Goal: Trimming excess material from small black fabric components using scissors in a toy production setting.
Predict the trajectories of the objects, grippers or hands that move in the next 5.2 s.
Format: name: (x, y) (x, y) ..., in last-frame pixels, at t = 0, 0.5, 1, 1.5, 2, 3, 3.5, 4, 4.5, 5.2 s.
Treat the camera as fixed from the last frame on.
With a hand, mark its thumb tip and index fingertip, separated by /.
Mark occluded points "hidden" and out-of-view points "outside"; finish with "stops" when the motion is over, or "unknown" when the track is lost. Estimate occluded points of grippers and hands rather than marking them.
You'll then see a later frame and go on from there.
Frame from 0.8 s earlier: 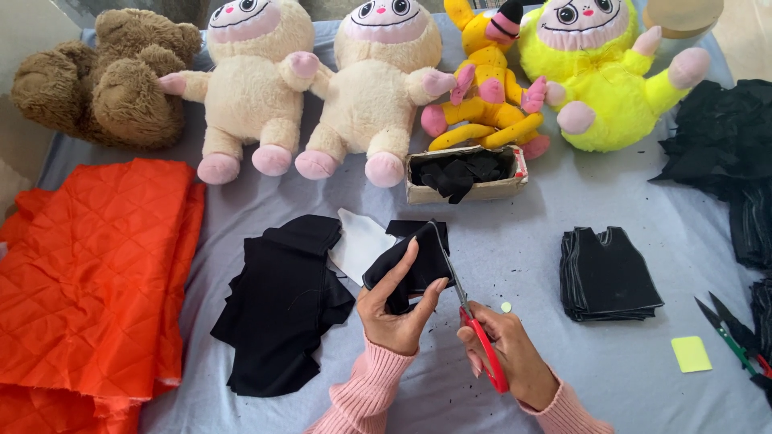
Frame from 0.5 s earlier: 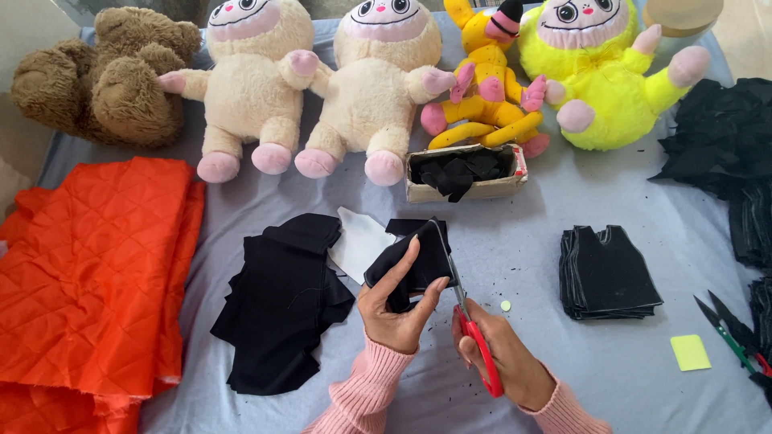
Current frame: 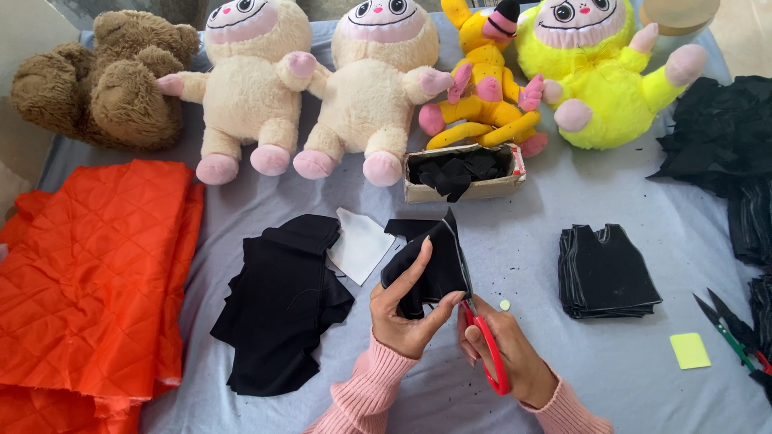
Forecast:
red-handled scissors: (472, 316) (472, 315) (471, 314) (472, 315) (470, 315) (489, 312) (487, 311) (485, 310) (489, 312) (478, 316)
small black stitched fabric piece: (429, 265) (431, 265) (429, 265) (431, 266) (429, 266) (450, 273) (448, 272) (441, 270) (428, 273) (421, 274)
left hand: (461, 293)/(428, 244) (463, 294)/(428, 244) (463, 294)/(428, 244) (465, 295)/(429, 244) (462, 295)/(426, 245) (480, 311)/(453, 255) (476, 309)/(449, 254) (472, 307)/(446, 251) (447, 292)/(434, 256) (435, 285)/(428, 251)
right hand: (467, 326)/(457, 337) (467, 323)/(464, 340) (466, 324)/(461, 339) (465, 324)/(462, 340) (467, 331)/(456, 337) (480, 318)/(461, 323) (478, 317)/(470, 332) (480, 321)/(469, 331) (483, 325)/(484, 340) (474, 328)/(473, 345)

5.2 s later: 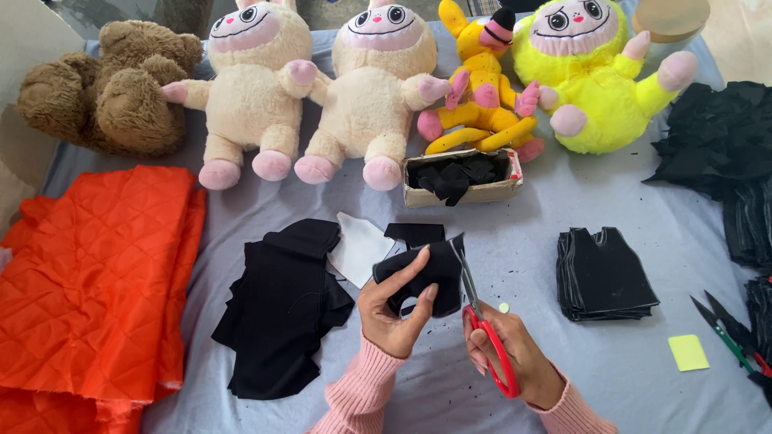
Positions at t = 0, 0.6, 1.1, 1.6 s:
left hand: (434, 286)/(427, 253) (445, 285)/(418, 248) stops

